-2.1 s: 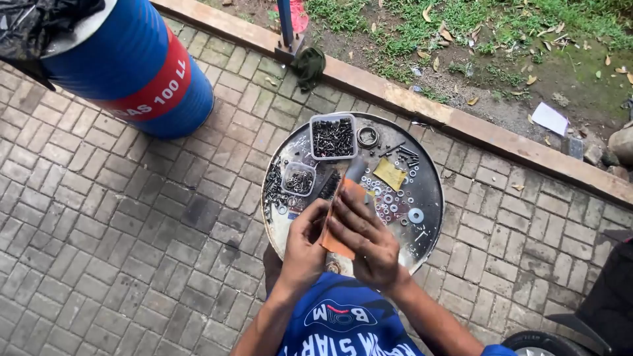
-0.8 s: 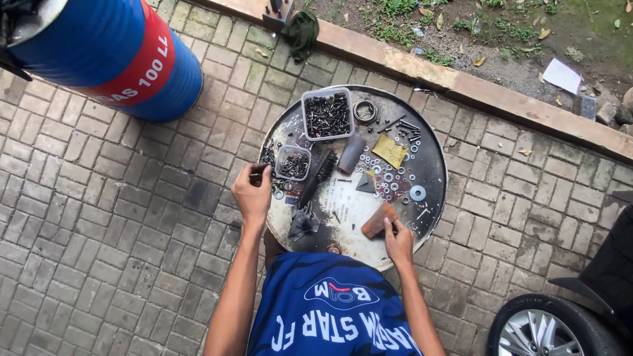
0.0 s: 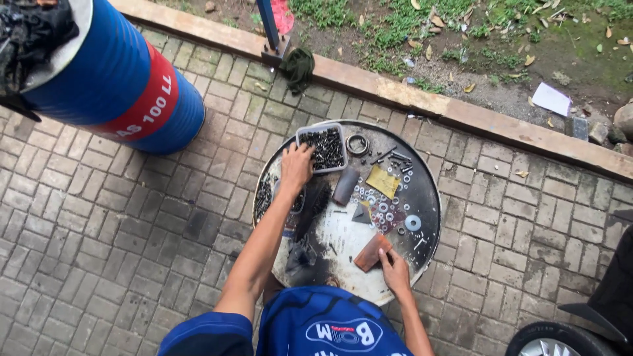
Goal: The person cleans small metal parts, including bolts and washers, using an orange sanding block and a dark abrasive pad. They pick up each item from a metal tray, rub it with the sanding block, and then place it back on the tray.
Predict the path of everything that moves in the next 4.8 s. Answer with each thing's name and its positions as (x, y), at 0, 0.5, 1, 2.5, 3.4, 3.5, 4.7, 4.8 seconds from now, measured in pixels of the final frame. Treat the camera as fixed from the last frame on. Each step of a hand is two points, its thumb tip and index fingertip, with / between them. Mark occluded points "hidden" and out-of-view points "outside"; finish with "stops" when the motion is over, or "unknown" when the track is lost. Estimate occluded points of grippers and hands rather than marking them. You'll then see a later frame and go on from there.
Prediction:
orange sandpaper sheet: (371, 253) (368, 255) (367, 257) (366, 255) (365, 255) (365, 254) (339, 216) (336, 214)
left hand: (312, 161)/(314, 149) (316, 158)/(318, 147) (322, 144)/(318, 144) (304, 157)/(309, 160) (300, 158)/(304, 161) (306, 154)/(308, 155) (288, 233)/(295, 229) (287, 230)/(294, 228)
right hand: (380, 248)/(380, 245) (375, 251)/(376, 242) (374, 253)/(375, 246) (374, 249)/(372, 256) (373, 248)/(371, 249) (374, 248)/(372, 251) (344, 225)/(351, 212) (340, 230)/(353, 216)

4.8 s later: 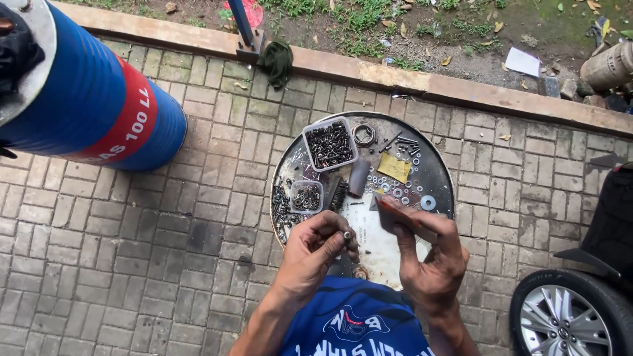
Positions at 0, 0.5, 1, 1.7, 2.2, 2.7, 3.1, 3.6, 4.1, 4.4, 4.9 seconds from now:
orange sandpaper sheet: (392, 215) (353, 257) (348, 274) (360, 256) (366, 222) (369, 248) (370, 249) (373, 246) (385, 226) (380, 248) (379, 264)
small dark metal bolt: (347, 236) hidden hidden hidden (351, 254) hidden hidden hidden (357, 265) stops
left hand: (346, 238)/(348, 234) (355, 253)/(347, 238) (351, 260)/(352, 251) (354, 262)/(357, 260) (349, 257)/(350, 251) (345, 258)/(349, 253) (346, 260)/(354, 259) (336, 251)/(342, 251) (351, 259)/(355, 260) stops
right hand: (398, 230)/(412, 215) (365, 277)/(336, 265) (353, 293)/(340, 272) (370, 306)/(348, 264) (379, 246)/(362, 223) (346, 285)/(346, 263) (347, 281)/(348, 265) (362, 275)/(352, 265) (376, 245)/(369, 234) (364, 274)/(357, 259) (349, 293)/(355, 280)

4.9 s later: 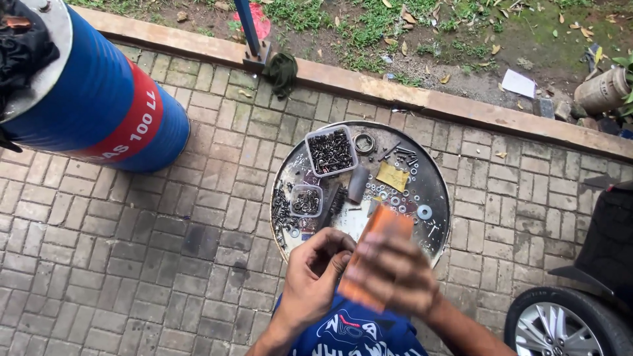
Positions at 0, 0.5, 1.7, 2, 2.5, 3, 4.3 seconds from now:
orange sandpaper sheet: (376, 257) (378, 262) (373, 270) (381, 247) (382, 242) (386, 242) (385, 258)
left hand: (350, 250)/(354, 253) (349, 254)/(351, 254) (351, 254)/(351, 262) (351, 253)/(350, 261) (349, 247)/(351, 258) (350, 250)/(350, 269) (357, 263)/(357, 264)
right hand: (347, 285)/(353, 272) (352, 283)/(354, 275) (351, 290)/(347, 287) (362, 271)/(358, 260) (365, 268)/(359, 256) (364, 269)/(362, 257) (358, 289)/(363, 274)

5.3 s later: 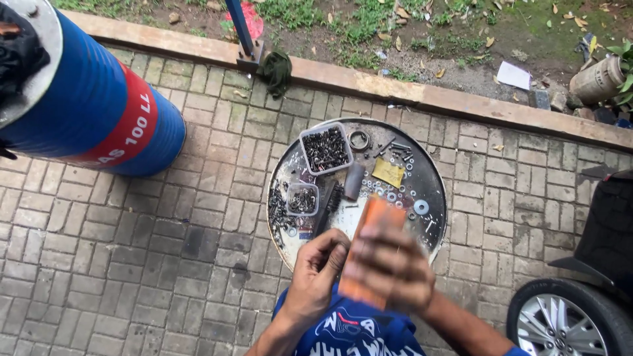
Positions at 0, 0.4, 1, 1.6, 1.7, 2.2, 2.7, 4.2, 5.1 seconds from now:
orange sandpaper sheet: (373, 251) (374, 237) (376, 233) (392, 214) (382, 205) (366, 204) (332, 249) (342, 222) (312, 241)
left hand: (346, 244)/(346, 264) (342, 237)/(346, 256) (343, 234)/(347, 253) (338, 231)/(343, 245) (342, 234)/(345, 238) (345, 251)/(347, 256) (335, 230)/(333, 232) (328, 230)/(327, 243) (319, 233)/(321, 219)
right hand: (350, 280)/(352, 266) (374, 283)/(353, 250) (368, 260)/(357, 241) (393, 220)/(381, 213) (384, 217)/(373, 208) (361, 220)/(352, 202) (328, 278)/(314, 260) (349, 252)/(329, 228) (325, 277)/(296, 258)

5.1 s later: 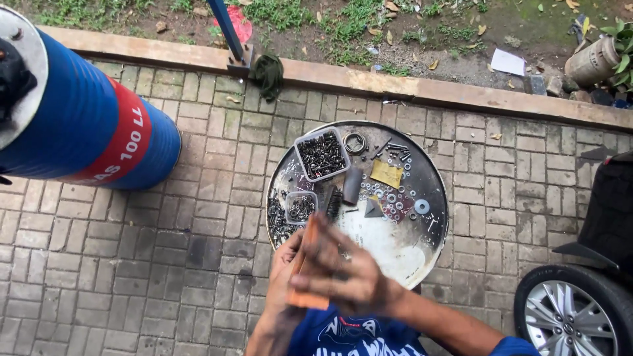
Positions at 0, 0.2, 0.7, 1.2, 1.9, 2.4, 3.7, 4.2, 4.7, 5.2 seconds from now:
orange sandpaper sheet: (312, 262) (317, 231) (307, 240) (315, 229) (298, 263) (330, 201) (325, 252) (323, 236) (322, 244) (318, 275)
left hand: (319, 248)/(320, 232) (302, 241)/(308, 236) (299, 244)/(302, 247) (306, 241)/(307, 232) (294, 247)/(298, 233) (300, 247)/(309, 253) (311, 248)/(313, 246) (311, 253)/(312, 249) (297, 250)/(299, 245) (284, 255)/(291, 249)
right hand: (327, 298)/(296, 281) (328, 271)/(304, 240) (322, 275)/(292, 249) (321, 249)/(304, 230) (311, 288)/(286, 274) (336, 211)/(323, 192) (340, 254)/(335, 242) (322, 255)/(324, 243) (320, 256)/(331, 228) (325, 279)/(332, 271)

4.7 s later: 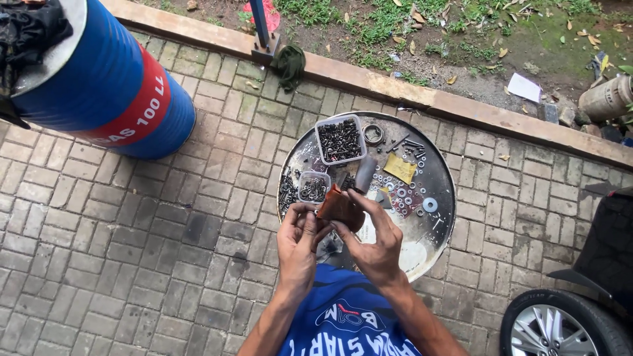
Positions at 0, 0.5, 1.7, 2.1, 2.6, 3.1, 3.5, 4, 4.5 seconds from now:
orange sandpaper sheet: (339, 209) (332, 238) (391, 272) (384, 247) (398, 252) (411, 255) (431, 244) (436, 217) (413, 222)
small dark metal bolt: hidden hidden hidden hidden hidden hidden (397, 250) (411, 250) (402, 249)
left hand: (313, 214)/(314, 211) (302, 213)/(309, 209) (361, 217)/(363, 218) (335, 214)/(333, 210) (364, 206)/(364, 205) (386, 219)/(388, 217) (399, 231)/(399, 230) (411, 255)/(402, 246) (401, 250)/(396, 245)
right hand: (335, 221)/(351, 193) (337, 244)/(345, 237) (379, 243)/(373, 248) (404, 249)/(389, 242) (404, 248)/(396, 243) (410, 256)/(402, 255) (420, 247)/(434, 223) (423, 222)/(421, 210) (412, 255)/(410, 234)

